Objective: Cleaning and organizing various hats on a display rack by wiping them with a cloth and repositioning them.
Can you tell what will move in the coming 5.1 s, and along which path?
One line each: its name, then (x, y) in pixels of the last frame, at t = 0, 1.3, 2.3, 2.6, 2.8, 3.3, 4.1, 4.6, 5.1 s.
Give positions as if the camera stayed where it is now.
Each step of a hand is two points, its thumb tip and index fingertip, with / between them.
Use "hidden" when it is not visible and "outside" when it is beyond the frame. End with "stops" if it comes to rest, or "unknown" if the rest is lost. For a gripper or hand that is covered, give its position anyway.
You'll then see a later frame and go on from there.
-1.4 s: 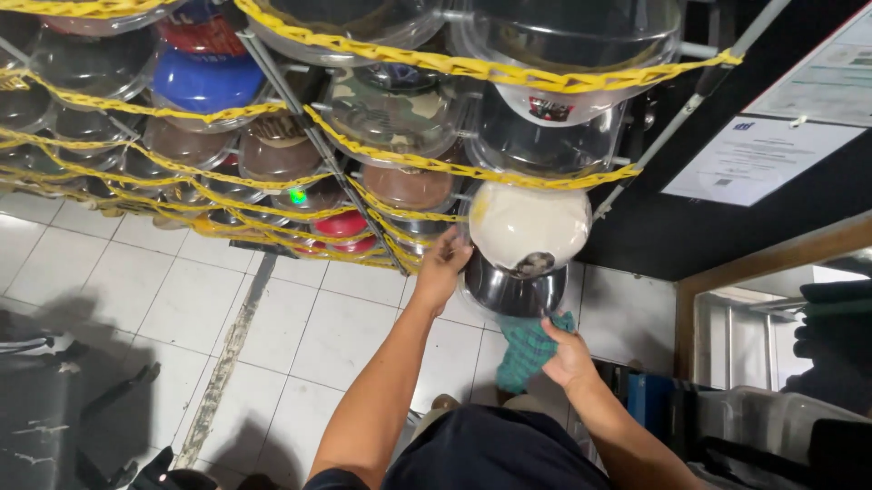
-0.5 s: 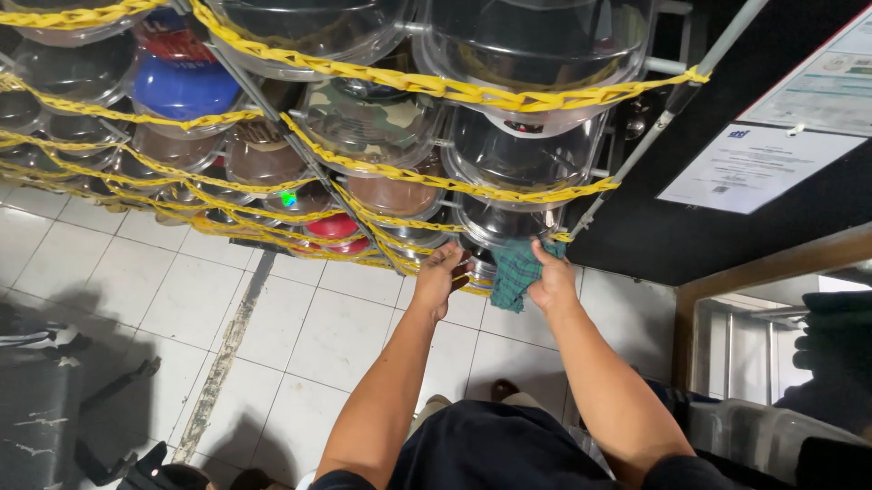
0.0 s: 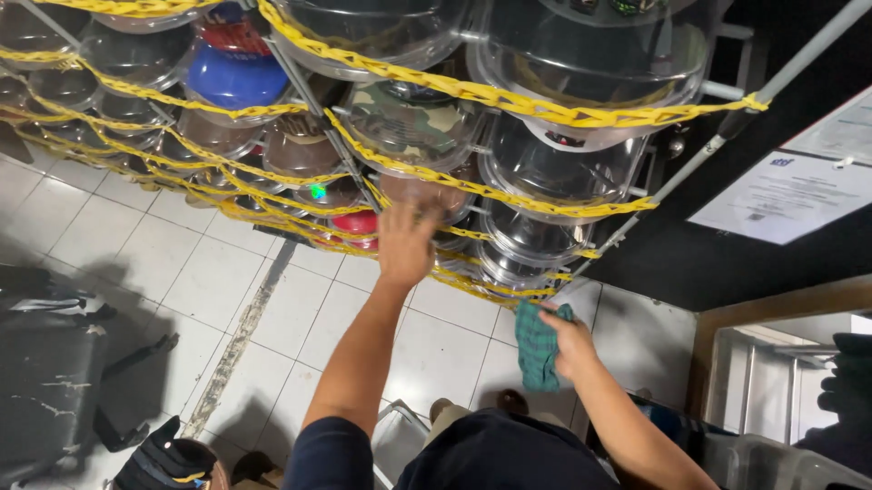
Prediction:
brown cap in clear case: (425, 195) (415, 248) (379, 324) (354, 307) (345, 312) (352, 309) (349, 348) (345, 345) (335, 360)
green checked cloth: (540, 343) (476, 303) (417, 245) (370, 256) (333, 295) (337, 289) (354, 281) (372, 272) (377, 291)
left hand: (430, 238)/(438, 214) (380, 314)/(379, 317) (334, 351)/(339, 320) (357, 336)/(354, 309) (329, 324)/(331, 297) (329, 341)/(337, 318) (285, 312)/(294, 312) (277, 321)/(289, 313) (265, 311)/(281, 308)
right hand: (538, 310)/(543, 304) (496, 281)/(479, 279) (429, 224)/(418, 237) (339, 288)/(351, 260) (302, 374)/(290, 326) (316, 353)/(308, 311) (343, 287)/(341, 275) (369, 281)/(365, 267) (368, 284)/(371, 292)

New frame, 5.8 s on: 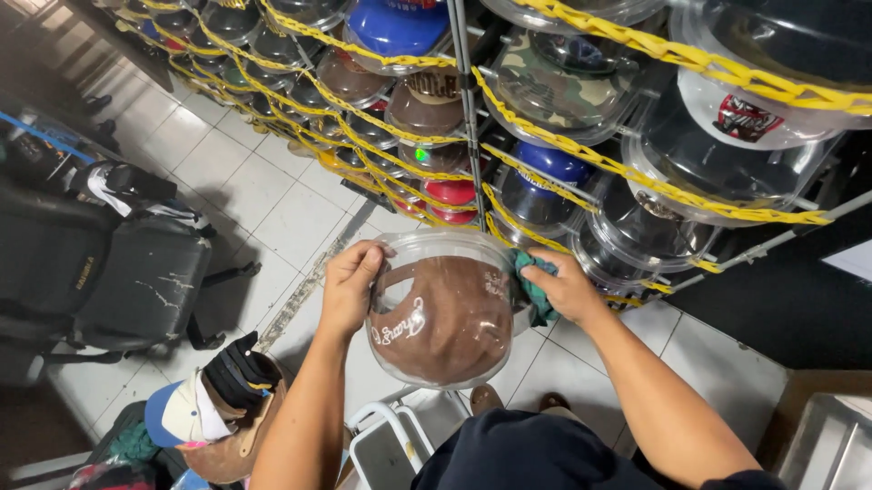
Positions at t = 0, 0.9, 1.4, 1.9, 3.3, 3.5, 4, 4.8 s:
brown cap in clear case: (443, 308) (441, 312) (441, 324) (487, 292) (452, 320) (446, 310) (462, 274) (453, 270)
green checked cloth: (534, 284) (535, 263) (519, 265) (504, 242) (525, 261) (536, 273) (538, 319) (495, 197)
left hand: (378, 248)/(393, 256) (425, 261)/(420, 269) (475, 267)/(468, 277) (454, 243)/(451, 230) (385, 266)/(381, 288) (370, 260)/(375, 288) (401, 277)/(421, 276) (428, 290)/(435, 281)
right hand: (529, 265)/(526, 271) (532, 257)/(530, 248) (518, 260)/(513, 262) (496, 243)/(498, 233) (519, 260)/(522, 252) (526, 260)/(523, 250) (547, 224)/(544, 220) (461, 211)/(463, 206)

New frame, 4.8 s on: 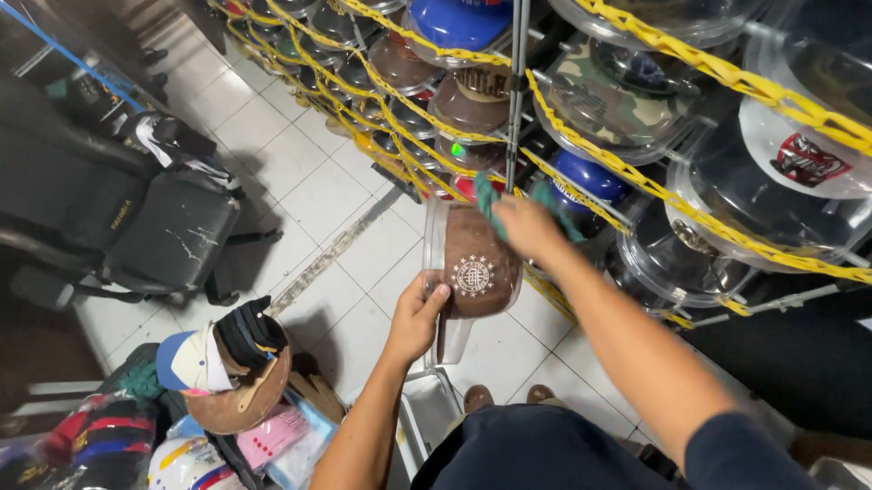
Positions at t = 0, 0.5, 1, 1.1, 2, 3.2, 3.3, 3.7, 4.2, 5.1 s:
brown cap in clear case: (471, 269) (441, 249) (427, 210) (424, 235) (449, 258) (440, 246) (439, 244) (441, 244) (436, 242) (427, 255)
green checked cloth: (525, 204) (489, 310) (478, 275) (495, 287) (518, 255) (503, 279) (515, 221) (462, 250) (468, 242) (482, 234)
left hand: (444, 286)/(452, 278) (397, 261)/(413, 249) (391, 250)/(397, 240) (383, 261)/(396, 242) (399, 272)/(408, 258) (402, 258)/(412, 254) (407, 255)/(417, 258) (423, 259)/(435, 259) (421, 261)/(431, 264) (408, 272)/(419, 275)
right hand: (489, 213)/(491, 209) (487, 340)/(470, 323) (442, 319)/(440, 293) (481, 330)/(472, 304) (518, 232)/(517, 229) (524, 243)/(512, 239) (520, 226)/(515, 216) (478, 252)/(480, 223) (480, 238)/(480, 208) (487, 227)/(491, 228)

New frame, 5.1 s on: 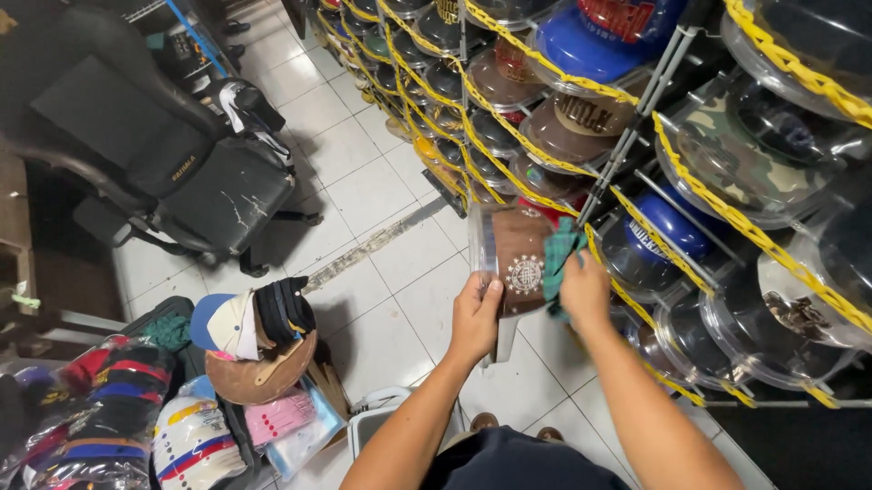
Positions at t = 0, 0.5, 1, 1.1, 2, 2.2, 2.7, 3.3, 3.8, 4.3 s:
brown cap in clear case: (515, 268) (513, 273) (512, 279) (511, 277) (528, 279) (530, 280) (539, 280) (534, 238) (538, 283) (532, 301)
green checked cloth: (561, 259) (580, 260) (581, 278) (583, 265) (600, 267) (599, 275) (606, 280) (558, 291) (611, 256) (615, 257)
left hand: (492, 280)/(501, 286) (472, 282)/(479, 289) (469, 284)/(476, 288) (467, 282)/(475, 287) (483, 277)/(490, 282) (485, 277)/(492, 282) (493, 278)/(500, 282) (478, 257)/(492, 269) (474, 276)/(504, 268) (471, 301)/(484, 296)
right hand: (572, 253)/(570, 254) (577, 248)/(568, 255) (583, 262)/(571, 267) (580, 250)/(571, 251) (598, 249)/(593, 242) (611, 255)/(609, 249) (609, 262)/(609, 254) (518, 331)/(497, 309) (595, 262)/(591, 254) (609, 255)/(606, 254)

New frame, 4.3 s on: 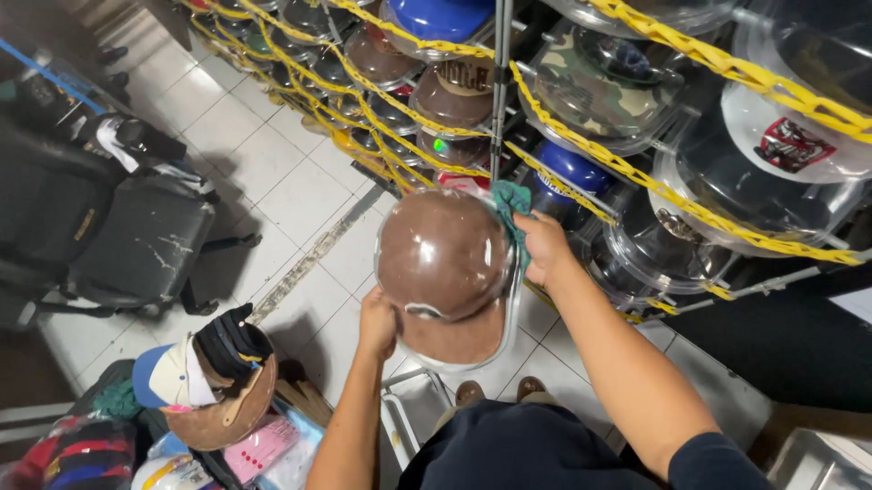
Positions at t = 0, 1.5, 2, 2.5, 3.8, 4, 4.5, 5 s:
brown cap in clear case: (447, 275) (563, 172) stops
green checked cloth: (512, 212) (616, 359) (631, 356) (636, 326) (628, 297) (628, 301) (632, 310) (588, 344)
yellow plastic chain: (599, 214) (599, 214) (599, 214) (599, 214) (605, 261) (610, 262) (617, 266) (607, 243)
left hand: (396, 288)/(409, 280) (557, 176)/(516, 179) (512, 171)/(530, 169) (504, 170)/(543, 172) (602, 255)/(607, 253) (614, 253)/(617, 249) (608, 255)/(605, 241) (587, 325)/(593, 304)
right hand: (505, 212)/(504, 211) (632, 336)/(626, 338) (639, 335)/(634, 337) (651, 305)/(650, 301) (650, 269)/(645, 274) (651, 273)/(647, 274) (667, 287)/(662, 294) (602, 318)/(599, 304)

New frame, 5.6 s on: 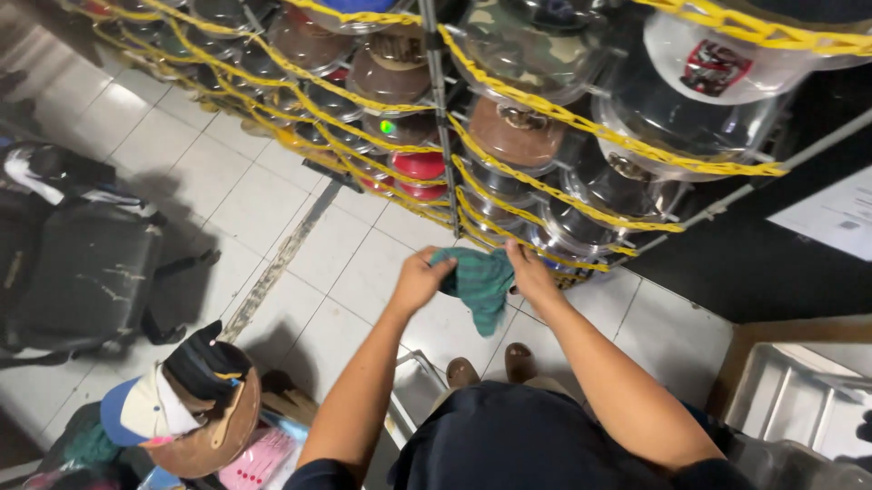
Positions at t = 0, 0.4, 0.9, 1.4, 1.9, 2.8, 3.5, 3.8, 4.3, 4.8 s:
green checked cloth: (480, 282) (395, 252) (427, 302) (510, 290) (514, 302) (546, 338) (601, 342) (597, 332) (587, 338) (599, 356)
left hand: (457, 262)/(455, 260) (393, 275)/(383, 271) (441, 278)/(436, 283) (484, 261)/(486, 264) (467, 281)/(455, 279) (514, 277)/(507, 263) (552, 272)/(549, 239) (539, 219)/(546, 224) (545, 224)/(540, 227) (550, 233)/(535, 228)
right hand: (504, 234)/(511, 246) (538, 296)/(539, 291) (521, 318)/(517, 321) (524, 278)/(523, 274) (560, 293)/(578, 293) (558, 335)/(556, 342) (634, 341)/(624, 339) (626, 331)/(611, 327) (620, 333)/(632, 341) (618, 386)/(630, 359)

